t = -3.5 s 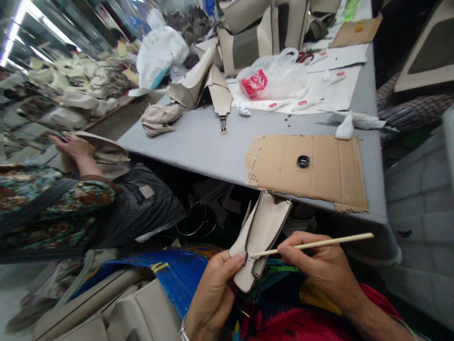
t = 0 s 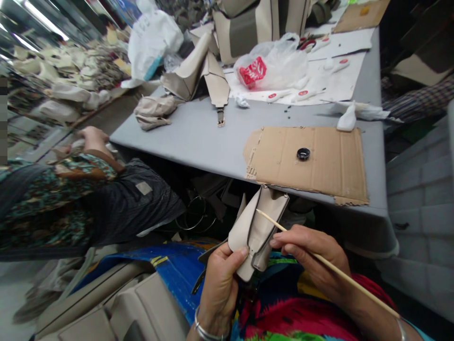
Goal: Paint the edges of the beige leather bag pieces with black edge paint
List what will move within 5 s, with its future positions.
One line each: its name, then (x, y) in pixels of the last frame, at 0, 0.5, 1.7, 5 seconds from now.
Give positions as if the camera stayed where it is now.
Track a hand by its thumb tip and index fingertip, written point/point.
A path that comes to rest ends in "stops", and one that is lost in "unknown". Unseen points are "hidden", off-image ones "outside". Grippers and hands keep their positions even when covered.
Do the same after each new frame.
beige leather bag piece: (257, 230) (256, 230) (249, 230) (286, 284)
wooden applicator stick: (323, 260) (311, 272) (276, 250) (205, 313)
left hand: (250, 247)/(251, 238) (247, 246)/(248, 237) (236, 257)/(239, 241) unknown
right hand: (285, 247)/(274, 240) (281, 255)/(268, 245) (263, 248)/(251, 239) outside

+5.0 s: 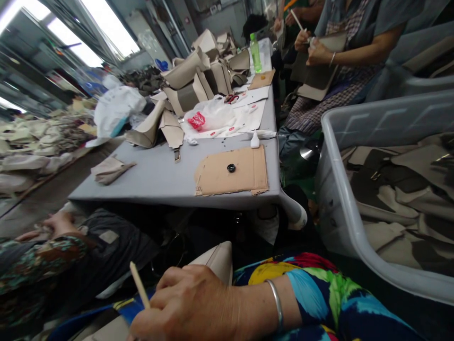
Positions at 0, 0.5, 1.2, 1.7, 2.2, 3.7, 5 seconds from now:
beige leather bag piece: (215, 261) (159, 324) (158, 336) outside (177, 269) (199, 237) hidden
wooden applicator stick: (141, 291) (169, 296) (175, 317) (160, 321) (211, 237) (222, 211) (246, 173)
right hand: (152, 335)/(151, 331) (155, 306)/(167, 300) (146, 320)/(156, 310) (148, 336)/(133, 333) (192, 236)/(196, 232) (210, 220)/(215, 218) (236, 173)/(229, 170)

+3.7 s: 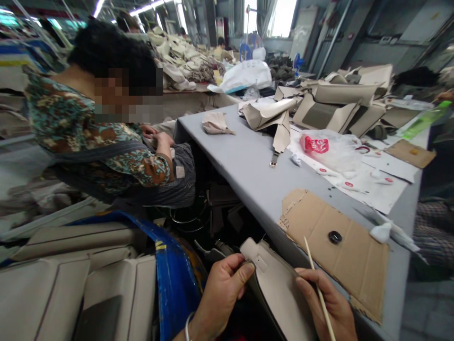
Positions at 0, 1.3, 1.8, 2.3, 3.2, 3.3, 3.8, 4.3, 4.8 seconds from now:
beige leather bag piece: (280, 292) hidden hidden hidden (301, 296) (302, 297) (302, 297) (298, 301) (292, 296)
wooden applicator stick: (319, 290) (381, 284) (372, 276) (388, 256) (341, 257) (339, 257) (332, 256) (320, 236) (320, 240)
right hand: (298, 283)/(297, 279) (359, 262)/(352, 249) (353, 257)/(346, 250) (364, 241)/(358, 243) (321, 252)/(320, 256) (318, 252)/(317, 256) (310, 251)/(309, 255) (305, 240)/(306, 243) (303, 242)/(303, 248)

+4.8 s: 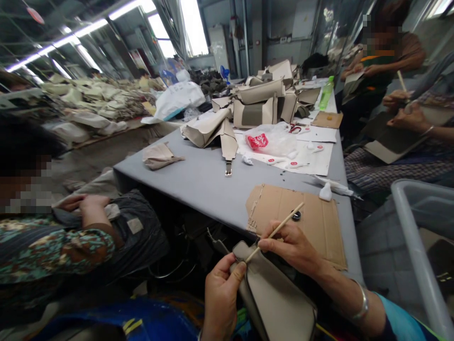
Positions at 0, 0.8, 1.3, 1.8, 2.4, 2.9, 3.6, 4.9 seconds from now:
beige leather bag piece: (274, 297) (277, 299) (274, 296) (268, 301) (266, 305) (260, 307) (255, 295) (247, 298)
wooden applicator stick: (275, 232) (274, 225) (304, 237) (283, 276) (276, 283) (272, 287) (262, 280) (249, 301)
left hand: (246, 262)/(245, 252) (247, 262)/(246, 253) (244, 261)/(243, 253) (245, 265)/(242, 255) (242, 267)/(239, 259) (238, 269)/(235, 262) (225, 275)/(220, 269) (222, 313)/(232, 304)
right hand: (260, 243)/(264, 247) (263, 233)/(266, 235) (280, 230)/(270, 224) (261, 267)/(257, 254) (268, 271)/(253, 255) (265, 273)/(249, 259) (253, 264)/(233, 254) (233, 305)/(220, 309)

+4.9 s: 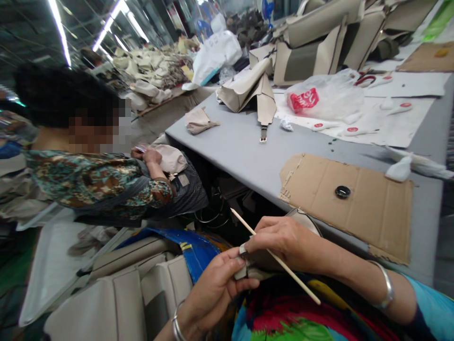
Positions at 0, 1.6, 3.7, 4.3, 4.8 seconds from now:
beige leather bag piece: (273, 254) (275, 247) (288, 244) (287, 244) (283, 241)
wooden applicator stick: (275, 257) (289, 239) (411, 200) (336, 271) (324, 269)
left hand: (249, 258)/(258, 254) (256, 245)/(260, 245) (263, 242)/(268, 234) (261, 245)/(270, 234) (260, 244)/(270, 234)
right hand: (259, 255)/(247, 254) (277, 232)/(262, 223) (383, 194)/(380, 192) (309, 274)/(299, 264) (296, 268)/(282, 264)

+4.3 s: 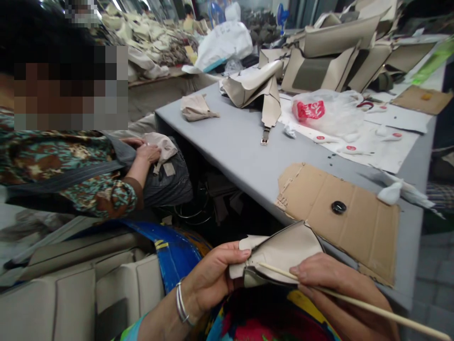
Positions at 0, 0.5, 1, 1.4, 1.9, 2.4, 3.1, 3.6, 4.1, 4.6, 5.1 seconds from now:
beige leather bag piece: (280, 256) (277, 252) (276, 252) (278, 251) (279, 251) (280, 254) (288, 260) stops
wooden applicator stick: (340, 296) (327, 293) (319, 290) (319, 292) (324, 299) (326, 305) (347, 258) (343, 258) stops
left hand: (253, 254)/(262, 243) (252, 253)/(262, 243) (252, 254)/(262, 244) (253, 259)/(265, 249) (255, 261)/(267, 252) (256, 264)/(266, 253) (257, 266)/(265, 254) (262, 263)/(266, 253) (262, 261)/(266, 252) (260, 263)/(265, 252) (259, 264)/(265, 253)
right hand: (307, 295)/(300, 284) (293, 286)/(280, 283) (289, 287)/(276, 282) (290, 289)/(277, 287) (294, 295)/(278, 288) (310, 305)/(290, 297) (321, 260)/(326, 236) (316, 256)/(324, 234) stops

